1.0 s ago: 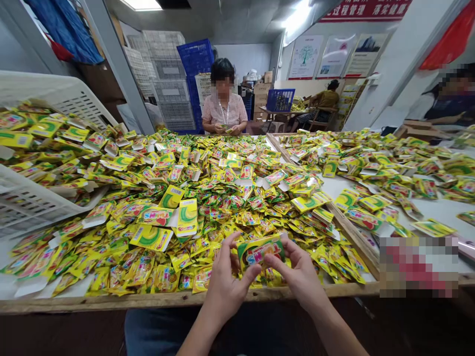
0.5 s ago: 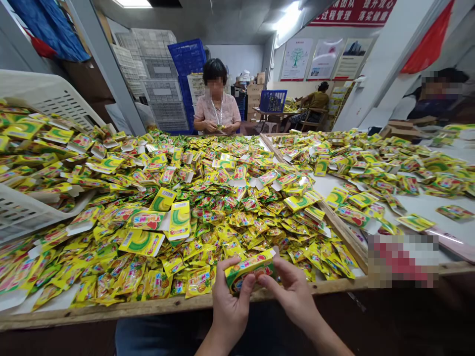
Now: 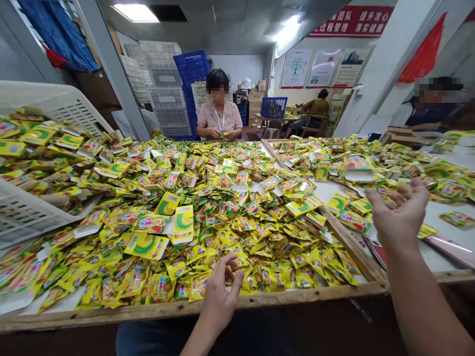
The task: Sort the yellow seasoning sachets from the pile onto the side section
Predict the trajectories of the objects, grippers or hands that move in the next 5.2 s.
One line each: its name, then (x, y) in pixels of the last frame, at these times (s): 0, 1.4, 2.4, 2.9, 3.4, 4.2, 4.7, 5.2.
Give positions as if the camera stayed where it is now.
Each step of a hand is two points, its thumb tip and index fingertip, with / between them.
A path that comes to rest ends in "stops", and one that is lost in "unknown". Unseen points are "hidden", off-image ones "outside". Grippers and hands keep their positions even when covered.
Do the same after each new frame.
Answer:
small yellow-green carton: (183, 224) (183, 224) (185, 224) (219, 228) (241, 277) (233, 280) (238, 277) (242, 265)
bunch of green and yellow sachets: hidden (252, 224) (274, 257) (283, 254) (264, 266) (243, 255) hidden hidden
left hand: (240, 269)/(237, 257) (248, 219)/(245, 216) (175, 233)/(195, 223) (211, 231)/(213, 214) (243, 284)/(240, 258) (244, 286)/(233, 257) (244, 284)/(236, 258) (237, 269)/(232, 256)
right hand: (351, 191)/(387, 180) (283, 242)/(286, 235) (271, 260)/(269, 256) (280, 258)/(279, 253) (261, 268)/(259, 263) (245, 261)/(249, 258) (238, 284)/(237, 281) (250, 277)/(241, 266)

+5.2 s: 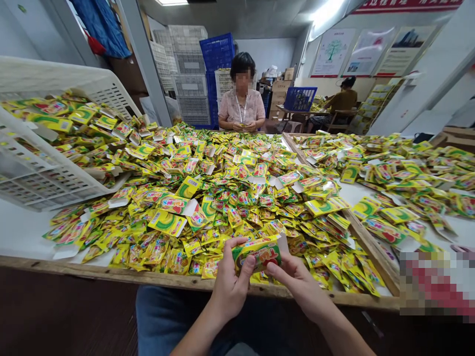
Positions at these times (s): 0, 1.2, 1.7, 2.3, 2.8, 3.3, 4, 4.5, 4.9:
small yellow-green carton: (195, 216) (195, 216) (195, 216) (195, 216) (195, 216) (190, 210) (238, 236) (244, 259) (241, 266)
bunch of green and yellow sachets: hidden hidden hidden (271, 207) (245, 246) (275, 258) (285, 238) (275, 238) (269, 252)
left hand: (252, 257)/(246, 244) (265, 289)/(255, 254) unknown

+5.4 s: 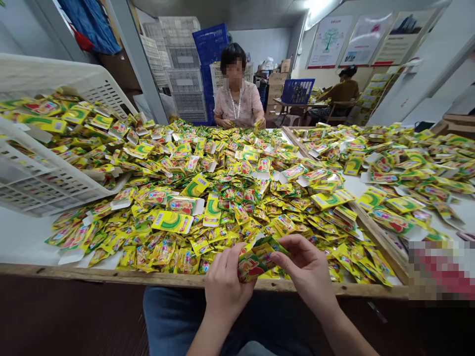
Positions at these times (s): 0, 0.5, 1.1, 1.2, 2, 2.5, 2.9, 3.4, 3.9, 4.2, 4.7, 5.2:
small yellow-green carton: (252, 264) (255, 260) (260, 257) (266, 261) hidden hidden hidden hidden hidden hidden hidden hidden
small yellow-green carton: (172, 222) (172, 222) (172, 222) (172, 222) (172, 222) (172, 222) (172, 222) (174, 224) (240, 255) (252, 257) (253, 254) (257, 257)
bunch of green and yellow sachets: hidden hidden hidden hidden (246, 202) (260, 215) (249, 250) (283, 249) (280, 239) (278, 250) (262, 240) hidden
left hand: (254, 264)/(244, 246) (257, 264)/(248, 244) (256, 261)/(246, 249) (260, 265)/(251, 248) (243, 215)/(244, 205) (248, 225)/(249, 218) (246, 240)/(244, 237) (167, 232)/(180, 216) (252, 269)/(238, 236) (248, 261)/(246, 239) (256, 258)/(247, 236) (255, 262)/(254, 238)
right hand: (269, 253)/(276, 242) (250, 275)/(250, 270) (273, 257)/(277, 237) (277, 262)/(283, 231) (244, 208)/(242, 200) (263, 214)/(257, 210) (257, 244)/(248, 248) (278, 251)/(275, 247) (276, 243)/(275, 233) (267, 255)/(261, 247) (262, 246)/(268, 245) (256, 264)/(257, 248)

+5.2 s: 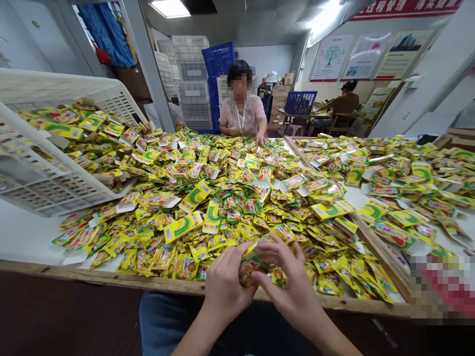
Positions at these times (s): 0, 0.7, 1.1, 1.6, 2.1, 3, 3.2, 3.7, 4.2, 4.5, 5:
small yellow-green carton: (252, 263) (401, 156) hidden hidden hidden hidden hidden hidden hidden hidden hidden
small yellow-green carton: (183, 226) (183, 226) (183, 226) (183, 226) (183, 226) (182, 221) (197, 222) (243, 264) (244, 269) (246, 266) (247, 260)
bunch of green and yellow sachets: hidden hidden hidden hidden (257, 241) (273, 258) (281, 253) (269, 255) (257, 256) (258, 249) (258, 240)
left hand: (253, 270)/(252, 246) (249, 278)/(246, 254) (235, 218)/(227, 212) (240, 219)/(239, 218) (252, 236)/(249, 243) (183, 224)/(182, 219) (194, 230)/(193, 222) (254, 271)/(242, 250) (243, 271)/(238, 252) (245, 270)/(237, 249) (257, 266)/(243, 244)
right hand: (254, 273)/(255, 256) (388, 177)/(433, 165) (261, 209)/(258, 212) (267, 219)/(259, 220) (268, 240)/(271, 225) (271, 261)/(270, 256) (278, 256)/(278, 252) (266, 258)/(271, 264) (258, 257)/(256, 256) (259, 251)/(257, 250) (262, 246)/(262, 242)

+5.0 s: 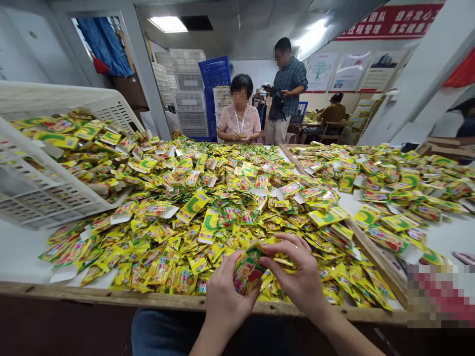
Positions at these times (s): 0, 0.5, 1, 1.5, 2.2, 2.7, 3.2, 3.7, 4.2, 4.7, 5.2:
small yellow-green carton: (249, 272) (253, 268) (257, 258) (255, 269) hidden hidden hidden hidden hidden hidden hidden
small yellow-green carton: (209, 225) (209, 225) (209, 225) (209, 225) (209, 225) (209, 225) (209, 225) (209, 225) (214, 227) (249, 244) (257, 272)
bunch of green and yellow sachets: hidden hidden hidden hidden hidden hidden (235, 233) (263, 262) (284, 265) (296, 251) (273, 258)
left hand: (258, 277)/(243, 254) (259, 278)/(248, 253) (253, 264)/(242, 246) (249, 272)/(244, 262) (228, 219)/(232, 209) (236, 231)/(235, 224) (237, 229)/(238, 225) (243, 256)/(247, 238) (206, 220)/(221, 219) (248, 251)/(241, 230) (260, 278)/(255, 252)
right hand: (262, 256)/(262, 252) (257, 276)/(254, 266) (263, 263)/(257, 259) (266, 274)/(274, 248) (287, 220)/(284, 218) (268, 217)/(271, 215) (267, 220)/(267, 223) (263, 260)/(259, 258) (283, 264)/(277, 260) (292, 254)/(292, 247) (265, 266)/(261, 260)

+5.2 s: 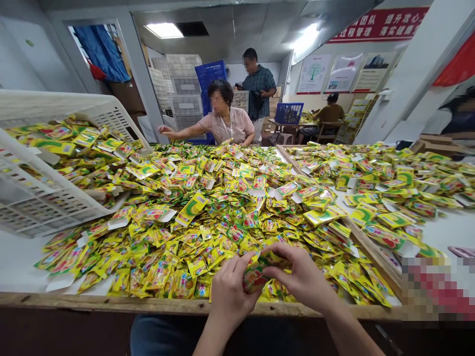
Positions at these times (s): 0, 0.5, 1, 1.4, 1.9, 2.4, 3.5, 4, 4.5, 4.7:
small yellow-green carton: (254, 273) (251, 273) (249, 269) (251, 255) (266, 275) (354, 234) hidden hidden hidden hidden
bunch of green and yellow sachets: (270, 259) (260, 251) hidden hidden hidden hidden hidden hidden hidden hidden
bunch of green and yellow sachets: hidden hidden hidden hidden hidden hidden (249, 243) (256, 249) (251, 252) (252, 252)
left hand: (259, 280)/(253, 254) (264, 280)/(247, 253) (260, 279)/(246, 254) (249, 265)/(237, 243) (254, 269)/(254, 261) (247, 267)/(249, 265) (246, 239)/(243, 236) (228, 225)/(222, 219) (184, 220)/(186, 209) (189, 213)/(188, 208)
right hand: (263, 267)/(259, 261) (260, 257)/(263, 252) (251, 286)/(248, 277) (260, 261)/(253, 256) (272, 273)/(274, 252) (358, 230)/(366, 221) (259, 239)/(249, 244) (256, 247)/(250, 246) (255, 251)/(249, 245) (253, 251)/(248, 245)

